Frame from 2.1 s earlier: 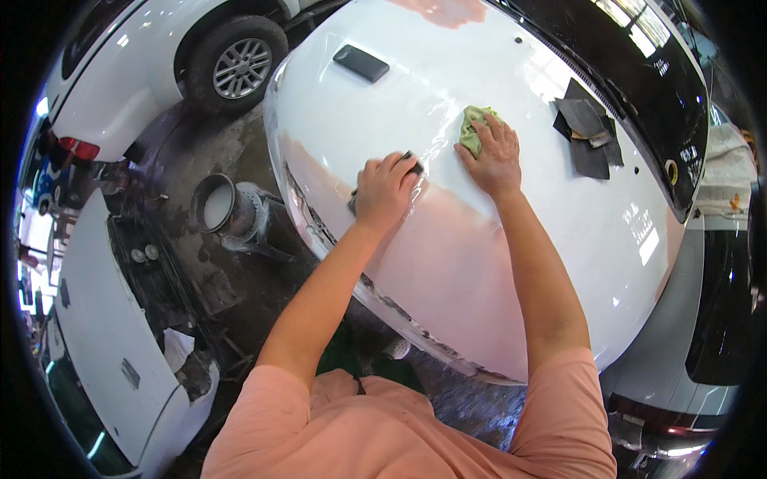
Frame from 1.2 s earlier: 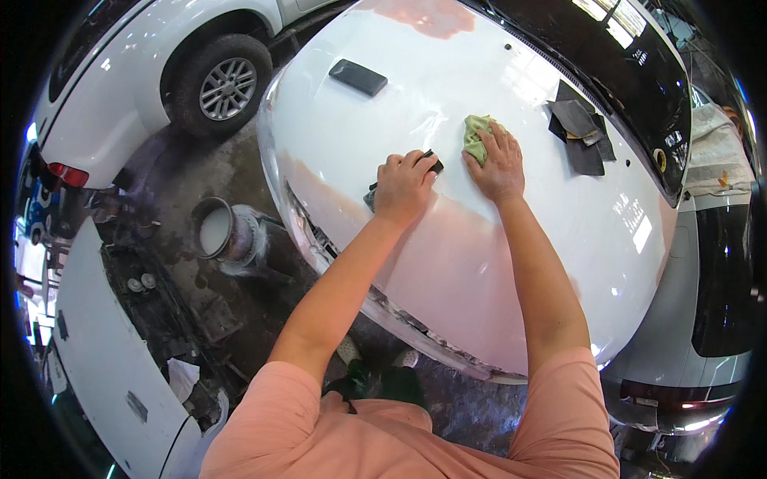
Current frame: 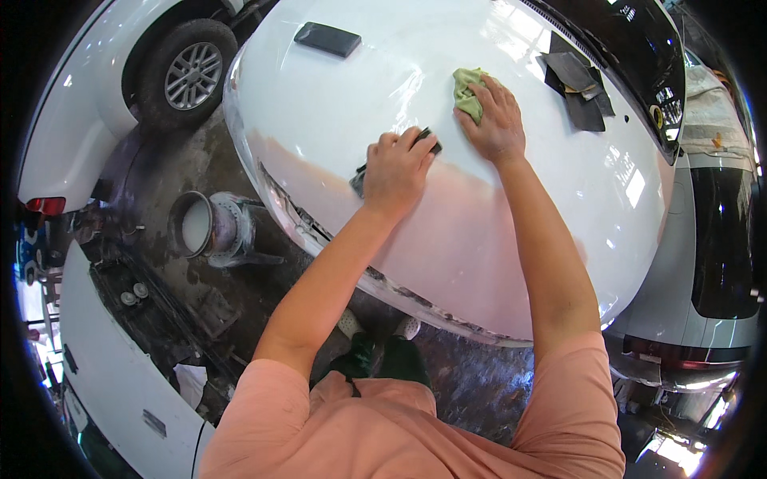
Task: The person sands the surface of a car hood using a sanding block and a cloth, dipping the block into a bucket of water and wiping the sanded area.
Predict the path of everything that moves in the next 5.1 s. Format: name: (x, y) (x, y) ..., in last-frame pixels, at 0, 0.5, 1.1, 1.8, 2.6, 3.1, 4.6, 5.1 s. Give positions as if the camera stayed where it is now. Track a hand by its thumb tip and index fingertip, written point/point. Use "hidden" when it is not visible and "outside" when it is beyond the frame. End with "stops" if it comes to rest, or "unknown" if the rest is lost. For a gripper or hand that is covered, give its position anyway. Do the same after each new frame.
black sanding block wrapped in sandpaper: (397, 163) (395, 173) (359, 220) (383, 170) (298, 403) (379, 435) (268, 416) (235, 343)
light green cloth: (471, 93) (476, 98) (473, 95) (478, 96) (486, 109) stops
left hand: (424, 168)/(429, 145) (420, 173)/(424, 150) (385, 213)/(385, 195) (413, 175)/(415, 152) (303, 396)/(294, 391) (376, 430)/(370, 429) (267, 410)/(254, 406) (238, 335)/(228, 322)
right hand: (461, 112)/(471, 86) (460, 114)/(471, 87) (463, 113)/(475, 86) (468, 111)/(478, 86) (389, 224)/(388, 179) (408, 271)/(387, 233) (421, 310)/(423, 281) (258, 363)/(241, 340)

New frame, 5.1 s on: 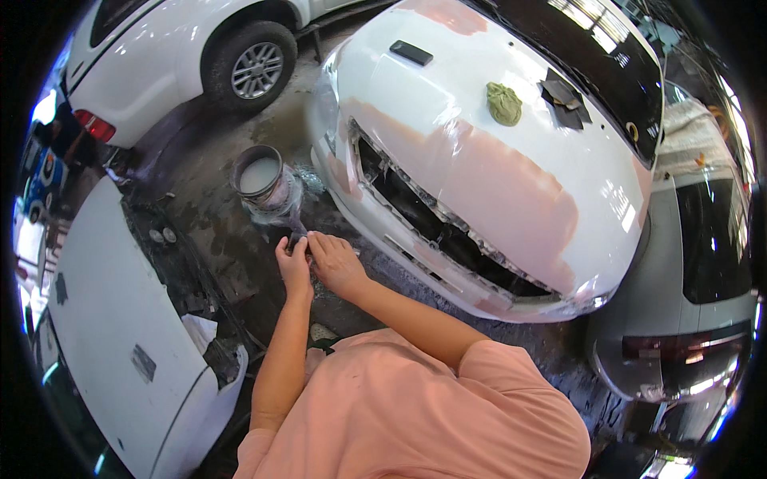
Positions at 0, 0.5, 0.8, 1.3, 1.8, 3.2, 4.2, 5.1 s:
black sanding block wrapped in sandpaper: (297, 245) (355, 230) (413, 265) (441, 207) (460, 171) (430, 165) (448, 151) (467, 140)
light green cloth: (503, 104) (503, 104) (503, 104) (503, 104) (503, 104) (503, 104) (486, 105) (453, 95)
left hand: (302, 238)/(288, 236) (354, 226)/(342, 218) (354, 223)/(354, 210) (432, 112)/(445, 94) unknown
right hand: (315, 264)/(312, 233) (353, 249)/(369, 225) (402, 265)/(423, 259) (428, 207)/(446, 195) (448, 167)/(464, 158) (427, 157)/(442, 145) (439, 148)/(453, 137) (453, 142)/(469, 131)

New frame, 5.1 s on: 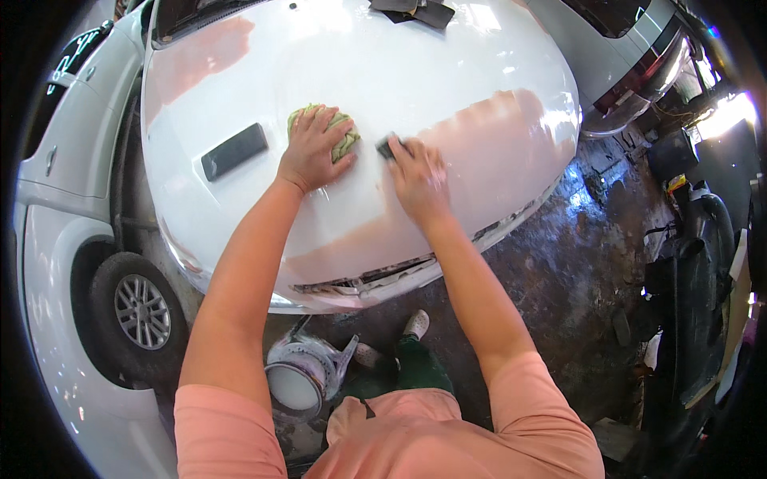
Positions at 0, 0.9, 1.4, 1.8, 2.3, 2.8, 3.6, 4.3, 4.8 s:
black sanding block wrapped in sandpaper: (404, 158) (397, 132) (400, 176) (439, 244) (403, 206) (440, 242) (456, 285) (538, 292) (539, 278)
left hand: (346, 155)/(348, 124) (345, 154)/(348, 122) (334, 151)/(339, 121) (328, 149)/(331, 118) (321, 146)/(325, 116) (325, 147)/(329, 117) (327, 145)/(315, 102) (468, 218)/(472, 176) (515, 215)/(523, 175)
right hand: (393, 176)/(393, 148) (382, 149)/(388, 125) (387, 183)/(391, 160) (428, 251)/(431, 231) (396, 216)/(395, 193) (429, 253)/(430, 233) (444, 289)/(456, 272) (532, 295)/(540, 284) (535, 281)/(540, 269)

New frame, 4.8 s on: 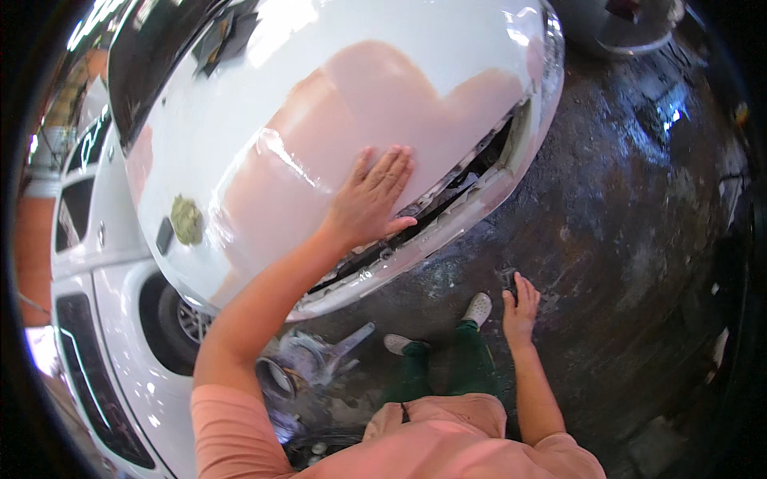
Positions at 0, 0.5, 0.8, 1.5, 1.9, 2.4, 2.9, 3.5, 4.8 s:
black sanding block wrapped in sandpaper: (513, 289) (493, 284) (480, 274) (425, 294) (373, 281) (263, 206) (254, 210) (311, 256) (290, 268)
left hand: (412, 225)/(410, 164) (382, 269)/(377, 225) (296, 240)/(256, 220) (323, 258)/(281, 247) (351, 282)/(313, 270) (349, 321)/(345, 310) (334, 348)/(334, 342) (486, 379)/(492, 375) (493, 364)/(500, 357)
right hand: (507, 294)/(517, 275) (485, 290)/(492, 268) (474, 283)/(480, 259) (423, 305)/(418, 279) (381, 291)/(361, 272) (277, 217)/(256, 217) (272, 217)/(249, 224) (311, 251)/(293, 261) (305, 267)/(289, 277)

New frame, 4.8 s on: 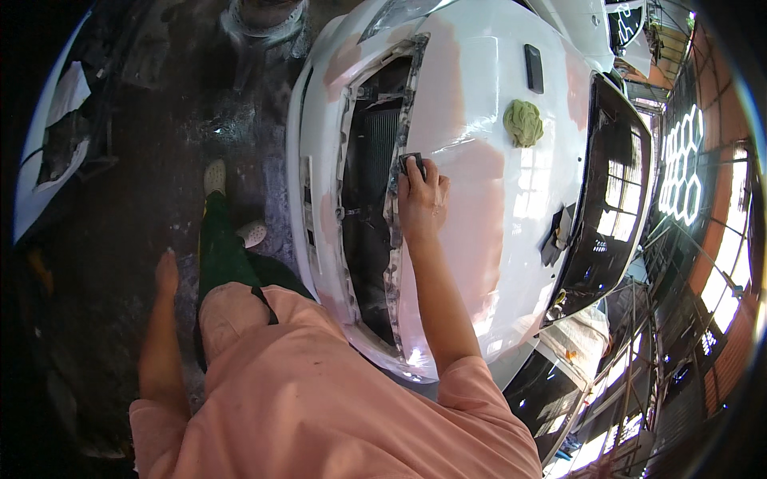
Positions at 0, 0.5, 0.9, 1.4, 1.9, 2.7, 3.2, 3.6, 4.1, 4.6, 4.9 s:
black sanding block wrapped in sandpaper: (416, 174) (410, 202) (415, 208) (431, 179) (419, 205) (481, 188) (462, 166) (455, 146) (452, 149) (478, 152) (472, 139)
left hand: (170, 250)/(170, 252) (175, 247)/(175, 250) (175, 245)/(174, 246) (174, 246)/(173, 249) (176, 241)/(176, 245) (174, 242)/(172, 244) (419, 163)/(421, 153) (454, 150)/(452, 134) (444, 161)/(460, 150) (478, 168)/(492, 164) (472, 156)/(490, 153)
right hand: (405, 185)/(410, 165) (402, 202)/(407, 183) (410, 208)/(407, 186) (423, 195)/(416, 173) (419, 210)/(410, 191) (469, 193)/(483, 175) (455, 164)/(475, 162) (452, 173)/(464, 159) (497, 243)/(511, 248) (502, 245)/(515, 250) unknown

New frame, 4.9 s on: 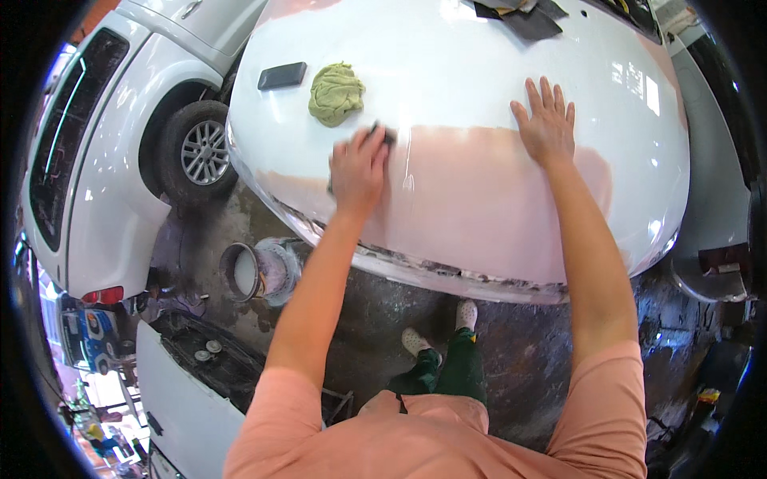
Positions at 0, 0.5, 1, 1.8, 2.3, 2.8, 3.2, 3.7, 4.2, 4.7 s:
black sanding block wrapped in sandpaper: (364, 159) (373, 151) (372, 191) (371, 201) (372, 181) (377, 142) (373, 215) (362, 171) (373, 203) (371, 184)
light green cloth: (336, 93) (336, 93) (336, 93) (336, 93) (336, 93) (336, 93) (336, 93) (336, 93) (335, 95) (413, 52)
left hand: (386, 155)/(384, 132) (396, 154)/(396, 131) (390, 180)/(391, 158) (389, 196)/(388, 175) (390, 171)/(388, 149) (401, 135)/(397, 114) (391, 207)/(389, 186) (390, 164)/(384, 143) (391, 196)/(383, 175) (396, 171)/(388, 148)

